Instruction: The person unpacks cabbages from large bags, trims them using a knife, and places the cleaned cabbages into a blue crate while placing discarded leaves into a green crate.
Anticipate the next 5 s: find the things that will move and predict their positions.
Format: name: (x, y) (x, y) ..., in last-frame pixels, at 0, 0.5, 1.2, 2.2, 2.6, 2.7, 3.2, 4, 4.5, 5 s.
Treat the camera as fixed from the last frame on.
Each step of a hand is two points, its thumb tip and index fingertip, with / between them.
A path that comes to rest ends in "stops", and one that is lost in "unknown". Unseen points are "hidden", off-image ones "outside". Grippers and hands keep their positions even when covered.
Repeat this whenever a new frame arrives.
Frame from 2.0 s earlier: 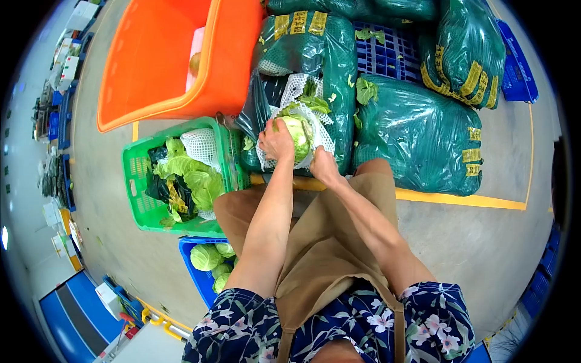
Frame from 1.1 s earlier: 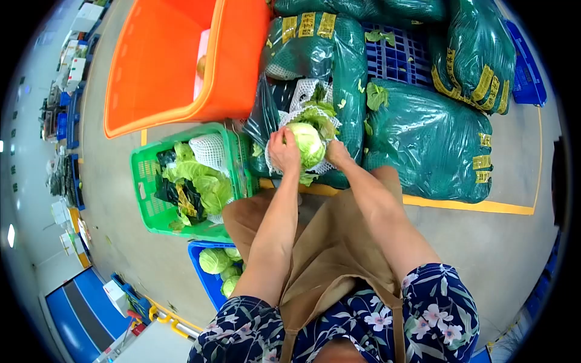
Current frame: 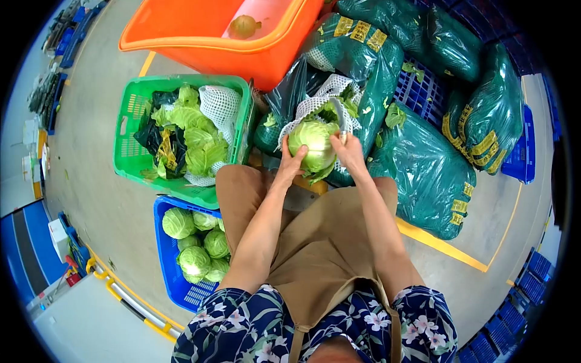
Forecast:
curved knife with wooden handle: (340, 118) hidden hidden hidden hidden hidden (201, 244) (360, 153) (371, 99) (337, 106)
large green cabbage: (312, 145) (353, 136) (344, 165) (258, 201) (229, 213) (225, 215) (223, 248) (216, 245) stops
white foam net with outer leaves: (325, 107) (325, 107) (325, 107) (325, 107) (325, 107) (325, 107) (325, 107) (325, 107) (319, 95) (163, 150)
peeled cabbage leaves: hidden hidden (315, 144) (167, 319) (163, 276) (162, 277) (221, 311) (326, 169) (303, 111) (211, 143)
left hand: (306, 146)/(289, 136) (340, 134)/(329, 110) (299, 147)/(302, 137) (159, 323)/(146, 288) (173, 279)/(175, 264) (174, 277)/(170, 267) (220, 315)/(219, 292) (316, 174)/(323, 132) (306, 104)/(305, 90) (209, 137)/(197, 118)
right hand: (337, 136)/(337, 132) (378, 136)/(364, 124) unknown

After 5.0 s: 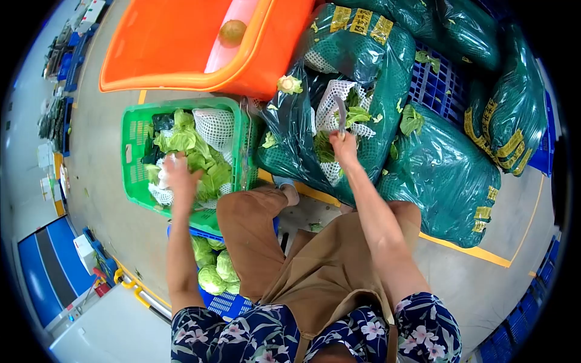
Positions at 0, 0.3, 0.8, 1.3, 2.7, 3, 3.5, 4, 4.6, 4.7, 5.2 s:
curved knife with wooden handle: (341, 118) (357, 155) (338, 174) (339, 181) (401, 131) (396, 122) (396, 92) (396, 124) (390, 127) stops
pale green cabbage: (327, 151) (327, 151) (331, 152) (337, 151) (378, 143) (378, 139) (384, 137) (384, 138) (395, 139) (392, 137) (392, 133)
white foam net with outer leaves: (166, 181) (158, 172) stops
white foam net sleeve: (330, 169) (330, 169) (330, 164) (333, 150) (364, 120) (360, 114) (341, 101) stops
peeled cabbage leaves: (211, 172) (180, 187) stops
bunch of large outer cabbage leaves: hidden hidden hidden hidden hidden hidden (400, 116) (413, 126) stops
left hand: (203, 173)/(188, 155) (330, 142)/(331, 139) (340, 139)/(333, 136) (335, 139)/(323, 133) (356, 145)/(354, 139) (371, 153)/(361, 129) (367, 161)/(368, 122) (376, 153)/(361, 110) (386, 150)/(375, 107) (384, 152)/(374, 109) (380, 148)/(372, 108)
right hand: (332, 137)/(333, 134) (340, 168)/(342, 167) (328, 173)/(327, 173) (333, 178)/(328, 173) (375, 148)/(395, 137) (380, 146)/(395, 137) (395, 113)/(399, 108) (402, 142)/(411, 144) (401, 151)/(403, 146) (399, 153)/(402, 149) (396, 144)/(397, 141)

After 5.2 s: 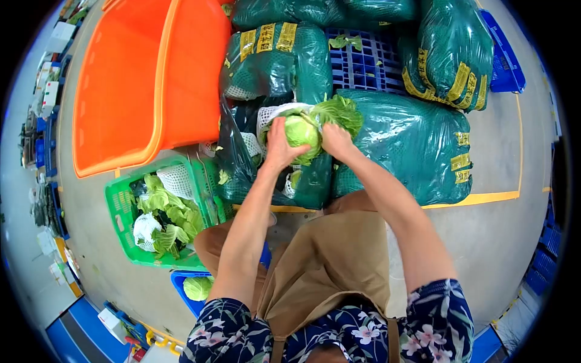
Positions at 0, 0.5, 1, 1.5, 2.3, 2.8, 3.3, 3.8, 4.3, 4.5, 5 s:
curved knife with wooden handle: (318, 125) (310, 129) (301, 127) (293, 166) (255, 153) (279, 141) (289, 168) (292, 140) (300, 138) (298, 134) (286, 124)
pale green cabbage: (300, 136) (285, 159) (278, 169) (260, 198) (254, 185) (263, 177) (267, 178) (264, 163) (260, 157) (258, 153) (252, 148)
bunch of large outer cabbage leaves: (338, 114) (327, 119) (315, 121) stops
left hand: (308, 150)/(286, 118) (289, 173)/(263, 153) (281, 184)/(256, 162) (270, 225)/(245, 202) (239, 187)/(232, 182) (218, 172)/(225, 172) (266, 178)/(257, 161) (242, 166)/(242, 161) (273, 182)/(261, 170) (264, 175)/(240, 156) (254, 165)/(236, 153)
right hand: (329, 138)/(329, 135) (326, 147)/(327, 145) (288, 145)/(292, 140) (278, 174)/(279, 165) (255, 172)/(252, 163) (270, 156)/(270, 150) (275, 182)/(283, 171) (277, 151)/(281, 149) (285, 143)/(285, 140) (282, 139)/(281, 134) (271, 134)/(270, 128)

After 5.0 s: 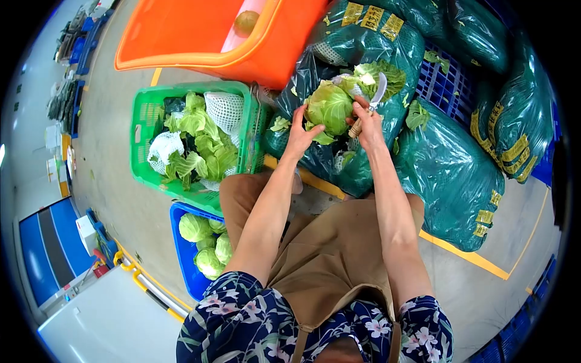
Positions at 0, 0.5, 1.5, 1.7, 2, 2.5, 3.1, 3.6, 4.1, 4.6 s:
curved knife with wooden handle: (373, 103) (377, 101) (377, 85) (376, 81) (369, 99) (356, 133) (367, 122) (361, 121) (307, 118) (320, 118)
pale green cabbage: (329, 109) (331, 108) (350, 101) (353, 89) (332, 138) (337, 132) (337, 133) (335, 131) (289, 125) (301, 127)
bunch of large outer cabbage leaves: (379, 80) (379, 80) (379, 80) (379, 80) (368, 83) (367, 79) stops
left hand: (322, 126)/(307, 106) (323, 126)/(311, 122) (333, 100)/(320, 92) (348, 110)/(317, 91) (336, 156)/(318, 127) (338, 154)/(325, 120) (341, 154)/(323, 119) (340, 152)/(320, 116) (299, 149)/(276, 117) (306, 151)/(294, 117)
right hand: (356, 104)/(355, 98) (359, 101)/(358, 95) (369, 100)/(361, 95) (361, 96)/(359, 99) (365, 99)/(366, 106) (349, 139)/(357, 138) (362, 133)/(365, 132) (354, 135)/(355, 130) (306, 125)/(310, 120) (323, 126)/(327, 119)

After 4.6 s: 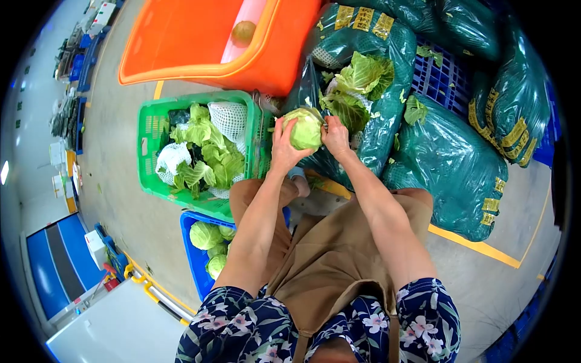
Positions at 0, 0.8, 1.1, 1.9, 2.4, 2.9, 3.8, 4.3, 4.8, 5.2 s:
curved knife with wooden handle: (321, 120) (350, 117) (337, 111) hidden hidden hidden (360, 114) (301, 125) (316, 111) (324, 113)
pale green cabbage: (303, 130) (299, 125) (300, 125) (298, 125) (301, 130) (300, 137) (289, 129) (292, 128) (295, 122) (302, 123)
left hand: (310, 152)/(296, 121) (301, 143)/(287, 106) (303, 142)/(288, 105) (301, 140)/(286, 104) (302, 150)/(289, 112) (304, 157)/(292, 122) (293, 141)/(275, 119) (300, 127)/(285, 118) (310, 120)/(275, 115) (319, 125)/(282, 117)
right hand: (325, 127)/(328, 120) (339, 125)/(341, 125) (329, 121)/(340, 114) (334, 128)/(336, 126) (350, 133)/(352, 130) (303, 126)/(309, 119) (353, 119)/(358, 124) (318, 145)/(318, 141) (327, 131)/(329, 127) (331, 134)/(333, 130)

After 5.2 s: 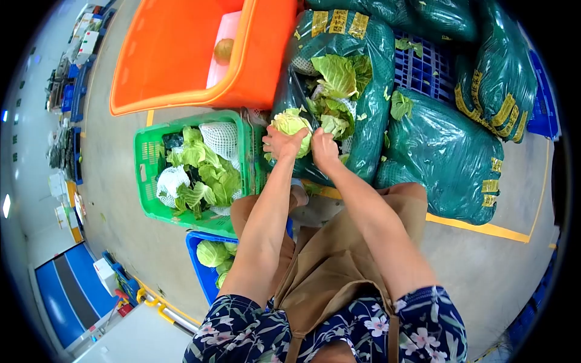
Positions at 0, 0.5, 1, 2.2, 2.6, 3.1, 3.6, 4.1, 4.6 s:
curved knife with wooden handle: (310, 122) (313, 123) (326, 122) (185, 222) (163, 239) (194, 296) (166, 233) (232, 200) (347, 136)
pale green cabbage: (290, 134) (295, 135) (288, 150) (191, 298) (189, 304) (194, 325) (190, 308) (216, 297) (208, 288)
left hand: (307, 134)/(270, 131) (304, 134)/(269, 129) (279, 153)/(276, 142) (200, 251)/(215, 228) (199, 287)/(196, 266) (204, 294)/(207, 273) (206, 301)/(200, 275) (223, 303)/(228, 281) (268, 179)/(274, 170)
right hand: (320, 141)/(322, 137) (324, 136)/(324, 133) (312, 124)/(314, 132) (189, 241)/(193, 237) (164, 251)/(167, 245) (200, 298)/(192, 296) (165, 244)/(166, 236) (223, 213)/(224, 196) (334, 151)/(335, 146)

